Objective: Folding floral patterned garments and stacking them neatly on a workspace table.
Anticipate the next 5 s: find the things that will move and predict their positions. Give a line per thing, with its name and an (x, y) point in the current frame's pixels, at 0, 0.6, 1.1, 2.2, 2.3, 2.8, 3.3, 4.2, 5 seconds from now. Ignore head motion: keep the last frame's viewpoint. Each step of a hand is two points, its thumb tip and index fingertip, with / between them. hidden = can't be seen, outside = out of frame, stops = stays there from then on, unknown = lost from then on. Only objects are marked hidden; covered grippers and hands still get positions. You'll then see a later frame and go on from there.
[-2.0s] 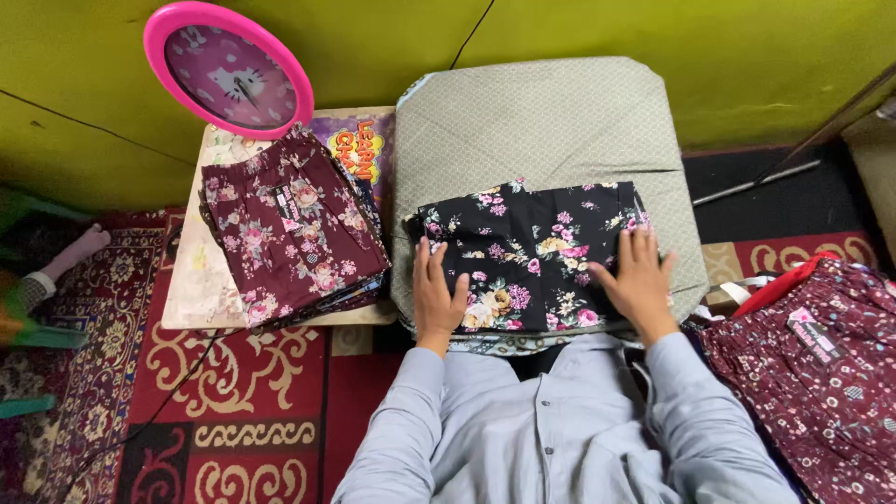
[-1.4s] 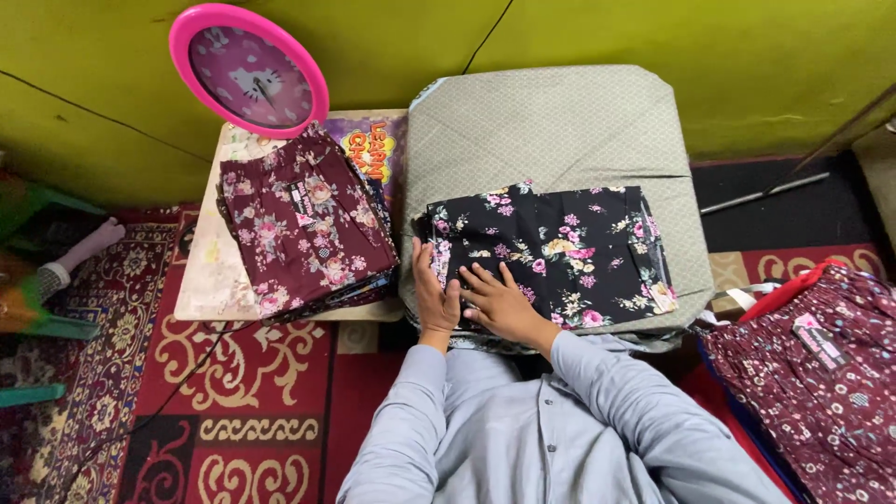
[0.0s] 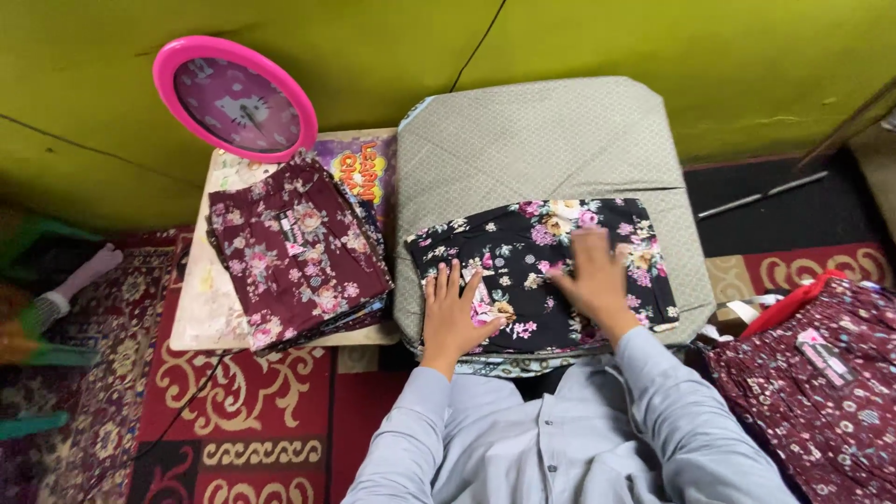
black floral shorts: (539, 276) (539, 273) (540, 209) (536, 261) stops
left hand: (505, 323)/(479, 269) (447, 250)/(437, 213) (428, 200)/(444, 188) (499, 307)/(478, 264) (499, 305)/(477, 264) (496, 307)/(476, 266) stops
right hand: (542, 271)/(572, 227) (591, 228)/(594, 201) (650, 143)/(645, 134) (581, 265)/(614, 227) (574, 260)/(615, 226) (545, 232)/(569, 195) (597, 319)/(597, 279) (639, 304)/(643, 301) (655, 291)/(644, 289)

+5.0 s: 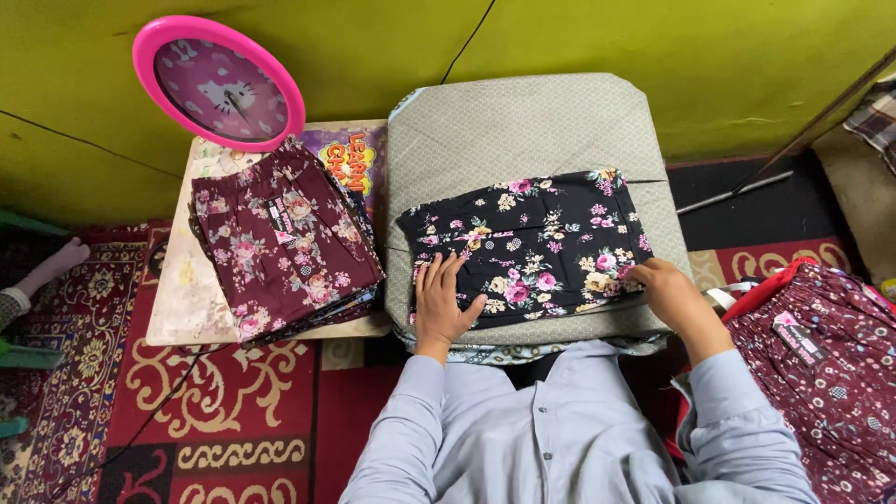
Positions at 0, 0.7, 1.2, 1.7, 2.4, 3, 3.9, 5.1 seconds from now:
left hand: (487, 299)/(464, 260) (485, 300)/(452, 249) (486, 295)/(462, 254) (484, 293)/(460, 254) (482, 293)/(459, 254) (477, 293)/(433, 246) (483, 293)/(450, 248) (493, 301)/(458, 254)
right hand: (643, 284)/(632, 282) (634, 250)/(643, 251) (500, 288)/(509, 246) (507, 278)/(513, 226) (547, 297)/(567, 251) (530, 260)/(518, 254) (526, 262)/(518, 230) (509, 253)/(523, 219)

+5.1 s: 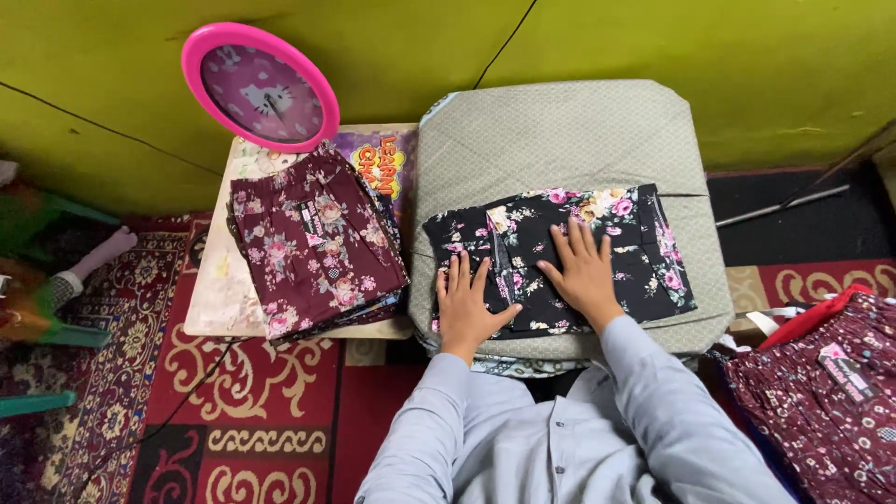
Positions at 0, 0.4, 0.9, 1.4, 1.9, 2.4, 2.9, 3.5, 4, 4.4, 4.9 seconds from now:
black floral shorts: (557, 262) (549, 264) (510, 272) (507, 267) (511, 265) (510, 271) (510, 285) (540, 238) (530, 266) stops
left hand: (519, 310)/(486, 260) (517, 310)/(487, 262) (508, 298)/(479, 257) (519, 311)/(483, 260) (514, 310)/(477, 258) (520, 309)/(482, 258) (482, 210)/(490, 208) (451, 295)/(465, 300) (526, 310)/(503, 267) (524, 309)/(500, 264) (525, 280)/(496, 241)
right hand: (538, 261)/(554, 227) (641, 279)/(665, 252) (563, 262)/(551, 231) (522, 278)/(540, 239) (473, 258)/(488, 218) (562, 276)/(593, 250) (562, 293)/(556, 264) (664, 276)/(638, 278) (529, 295)/(549, 257) (524, 290)/(547, 249) (508, 262)/(530, 223)

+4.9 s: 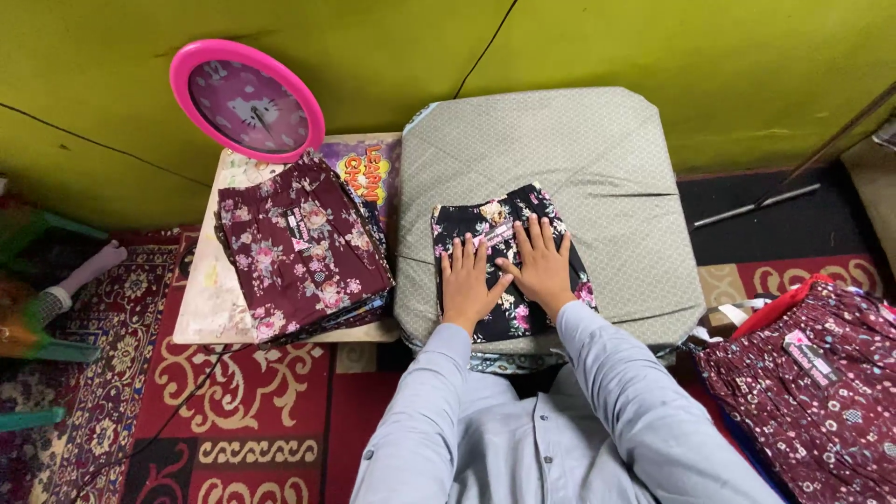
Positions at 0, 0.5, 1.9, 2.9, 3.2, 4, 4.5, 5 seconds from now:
black floral shorts: (510, 263) (508, 262) (316, 240) (308, 237) stops
maroon shorts with small white flower print: (815, 392) (815, 392) (815, 392) (850, 377) (816, 357) (525, 290) stops
left hand: (512, 279)/(484, 242) (495, 305)/(450, 269) (359, 296)/(306, 252) (728, 361)/(726, 331) (718, 297)/(732, 274) (432, 311)/(416, 294) (419, 282)/(422, 286) (410, 301)/(411, 305)
right hand: (495, 262)/(516, 224) (542, 283)/(573, 249) (413, 302)/(406, 271) (854, 413)/(872, 417) (878, 364)/(877, 367) (629, 296)/(629, 287) (635, 296)/(638, 282) (634, 292)/(638, 288)

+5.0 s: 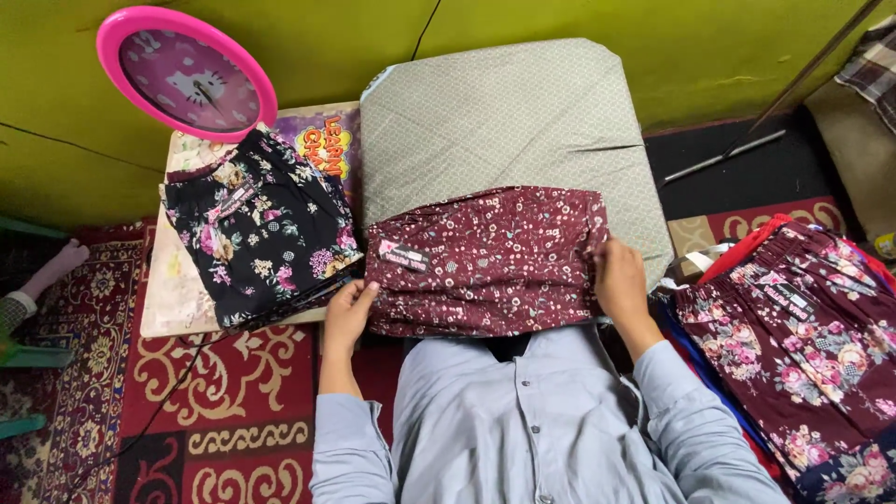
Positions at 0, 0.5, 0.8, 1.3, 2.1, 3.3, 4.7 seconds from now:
maroon shorts with small white flower print: (487, 262) (490, 234) (532, 62) (505, 206) (514, 238) (491, 218) (482, 222)
left hand: (375, 285)/(376, 289) (371, 214)/(366, 230) (336, 133)/(339, 144) (403, 264)/(398, 269) (410, 273)/(388, 259) (417, 198)/(383, 159) (504, 297)/(503, 288)
right hand: (599, 257)/(603, 252) (612, 189)/(616, 191) (712, 36)/(718, 29) (628, 246)/(632, 241) (641, 260)/(639, 249) (538, 209)/(550, 176) (572, 206)/(573, 180)

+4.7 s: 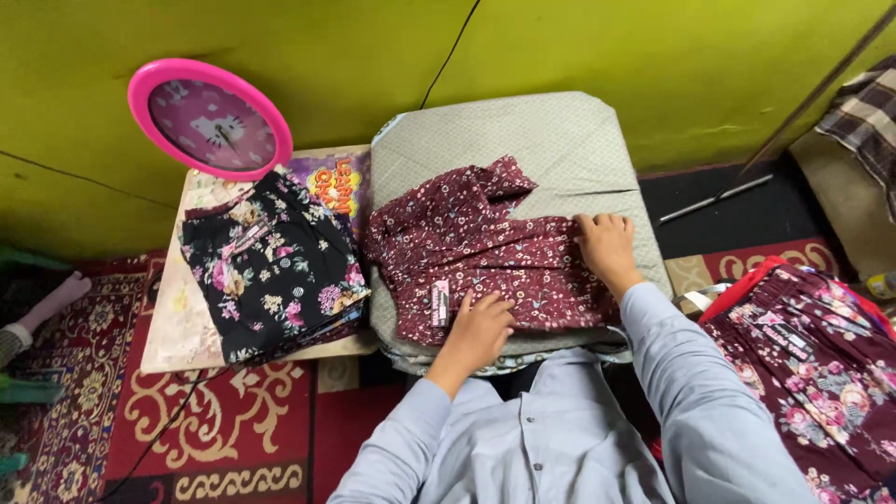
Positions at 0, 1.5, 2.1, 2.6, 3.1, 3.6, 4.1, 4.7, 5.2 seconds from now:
maroon shorts with small white flower print: (490, 259) (496, 340) (495, 353) (519, 333) (501, 312) (504, 312) (506, 306) (506, 307) (496, 332)
left hand: (512, 333)/(511, 325) (413, 302)/(415, 292) (414, 320)/(417, 306) (405, 283)/(403, 270) (467, 315)/(451, 276) (470, 291)/(450, 266) (483, 292)/(449, 242) (484, 291)/(448, 241) (426, 274)/(408, 240)
right hand: (577, 244)/(577, 219) (688, 260)/(688, 263) (605, 266)/(617, 253) (705, 205)/(722, 194) (597, 260)/(611, 245) (594, 253)/(602, 234) (562, 252)/(582, 217) (532, 210)/(540, 181) (556, 291)/(566, 283)

